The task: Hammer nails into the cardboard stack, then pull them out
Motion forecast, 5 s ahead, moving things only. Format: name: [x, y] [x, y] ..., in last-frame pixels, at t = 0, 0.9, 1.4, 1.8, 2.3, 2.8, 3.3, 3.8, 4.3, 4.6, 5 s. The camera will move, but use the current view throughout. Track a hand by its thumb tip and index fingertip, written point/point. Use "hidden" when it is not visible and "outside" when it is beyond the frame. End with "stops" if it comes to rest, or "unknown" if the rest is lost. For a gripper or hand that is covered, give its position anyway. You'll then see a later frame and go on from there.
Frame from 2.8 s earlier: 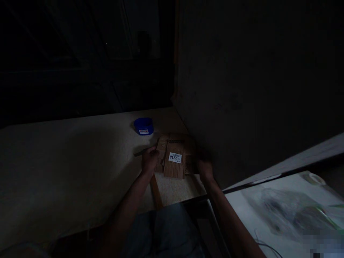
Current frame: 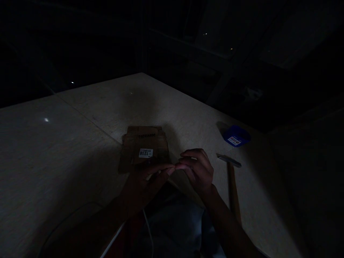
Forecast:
left hand: [170, 170]/[174, 169] [167, 174]/[173, 170] [169, 171]/[172, 171] [167, 171]/[168, 173] [164, 173]/[169, 171] [169, 180]/[167, 185] [177, 188]/[172, 192] [177, 189]/[173, 193] unknown
right hand: [179, 164]/[177, 162] [174, 168]/[171, 168] [173, 168]/[171, 169] [172, 168]/[171, 167] [168, 169]/[166, 168] [172, 179]/[171, 182] [181, 189]/[177, 194] [185, 195]/[178, 199] [230, 201]/[223, 194] [233, 189]/[232, 188] [225, 177]/[224, 176]

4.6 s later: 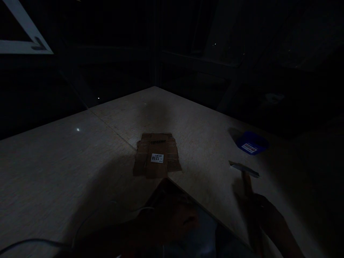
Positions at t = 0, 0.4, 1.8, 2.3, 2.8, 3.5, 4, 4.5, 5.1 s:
hammer with wooden handle: [249, 196] [243, 187] [179, 148] [182, 151] stops
left hand: [198, 227]/[196, 227] [197, 224]/[196, 223] [196, 219]/[195, 221] [188, 201]/[188, 206] [192, 205]/[188, 208] [185, 217]/[186, 221] [180, 221]/[182, 223] [183, 227]/[183, 230] [187, 224]/[186, 221]
right hand: [251, 201]/[250, 200] [239, 186]/[239, 186] [178, 147]/[179, 147] [185, 157]/[183, 156] [192, 212]/[185, 208] [193, 220]/[187, 214] [193, 218]/[186, 210] [187, 221]/[182, 214] [188, 223]/[180, 219]

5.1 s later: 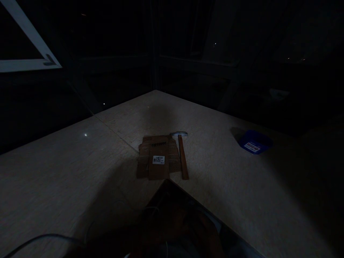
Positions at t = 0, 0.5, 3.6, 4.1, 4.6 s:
brown cardboard stack with white label: [159, 157] [159, 157] [146, 155] [209, 165] [234, 177]
left hand: [189, 225]/[188, 222] [183, 210]/[181, 210] [131, 157]/[128, 155] [194, 160]/[190, 155] [221, 170]/[218, 160]
right hand: [190, 224]/[182, 219] [194, 222]/[188, 211] [161, 147]/[164, 141] [229, 162]/[232, 155] [257, 178]/[258, 173]

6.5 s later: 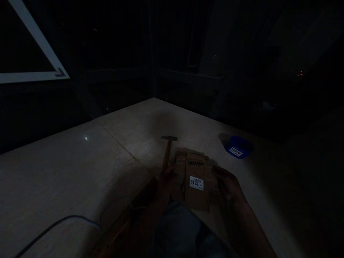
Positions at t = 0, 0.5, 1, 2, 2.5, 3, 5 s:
brown cardboard stack with white label: [195, 179] [143, 164] [132, 166] stops
bunch of small dark nails: [196, 163] [196, 163] [196, 163] [135, 156] hidden hidden hidden
right hand: [213, 169]/[211, 167] [160, 153]/[160, 150] [145, 149]/[145, 146] [133, 154]/[131, 155] [143, 142]/[142, 143] [146, 140]/[146, 143] unknown

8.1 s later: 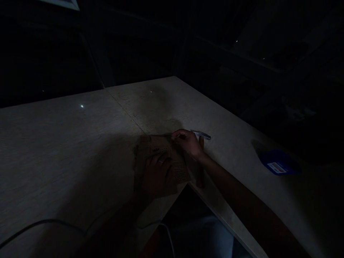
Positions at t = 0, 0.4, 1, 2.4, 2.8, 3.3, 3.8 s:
left hand: [171, 167]/[173, 162] [170, 168]/[172, 162] [171, 168]/[173, 163] [152, 150]/[155, 145] [180, 170]/[180, 172] [189, 185]/[190, 188] [188, 187]/[188, 191]
right hand: [174, 137]/[172, 137] [151, 152]/[152, 153] [166, 135]/[163, 135] [187, 159]/[186, 160] [188, 172]/[192, 175] [197, 186]/[193, 186] [196, 188]/[190, 189]

